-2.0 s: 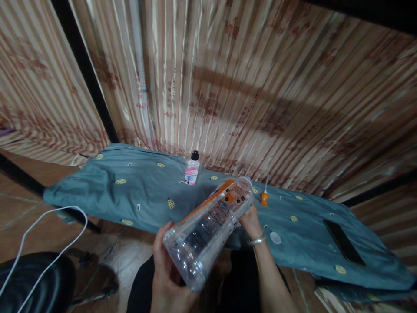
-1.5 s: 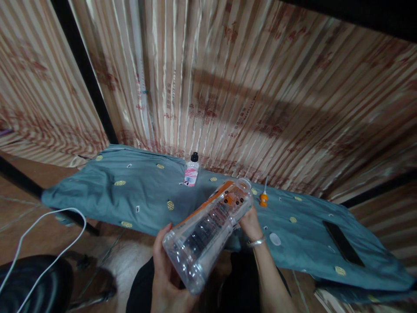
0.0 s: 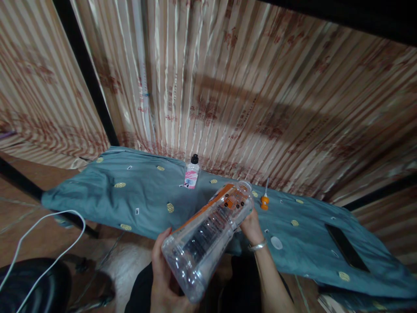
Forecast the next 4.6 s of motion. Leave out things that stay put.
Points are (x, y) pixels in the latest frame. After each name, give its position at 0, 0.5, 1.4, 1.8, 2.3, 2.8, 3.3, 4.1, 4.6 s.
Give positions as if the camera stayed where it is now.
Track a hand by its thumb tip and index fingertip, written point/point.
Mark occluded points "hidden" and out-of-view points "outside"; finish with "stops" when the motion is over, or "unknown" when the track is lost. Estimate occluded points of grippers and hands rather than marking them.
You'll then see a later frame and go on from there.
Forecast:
left hand: (190, 254)/(167, 231) (192, 256)/(168, 232) (198, 257)/(167, 232) (202, 259)/(168, 232) (207, 265)/(167, 232) (205, 263)/(167, 232) (198, 257)/(171, 233) (208, 267)/(168, 233) (205, 261)/(169, 233)

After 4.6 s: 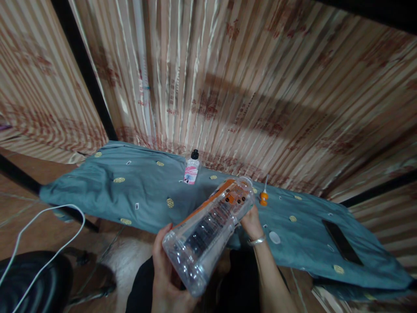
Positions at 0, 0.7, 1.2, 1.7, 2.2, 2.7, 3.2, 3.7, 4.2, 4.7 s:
left hand: (205, 256)/(169, 228) (194, 251)/(167, 228) (207, 259)/(167, 228) (192, 249)/(168, 229) (210, 261)/(168, 229) (194, 250)/(169, 229) (210, 258)/(168, 229) (213, 260)/(169, 228) (204, 255)/(169, 229) (206, 257)/(169, 229)

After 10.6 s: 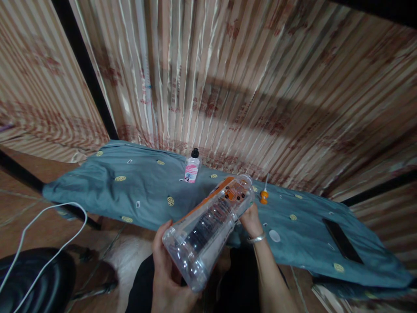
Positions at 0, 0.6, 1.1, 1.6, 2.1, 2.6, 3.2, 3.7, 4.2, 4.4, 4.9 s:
left hand: (207, 256)/(169, 226) (203, 254)/(169, 226) (207, 256)/(168, 227) (207, 256)/(169, 227) (205, 256)/(168, 225) (191, 245)/(166, 227) (207, 257)/(170, 226) (213, 259)/(167, 227) (211, 259)/(168, 226) (212, 260)/(168, 227) (209, 257)/(170, 226)

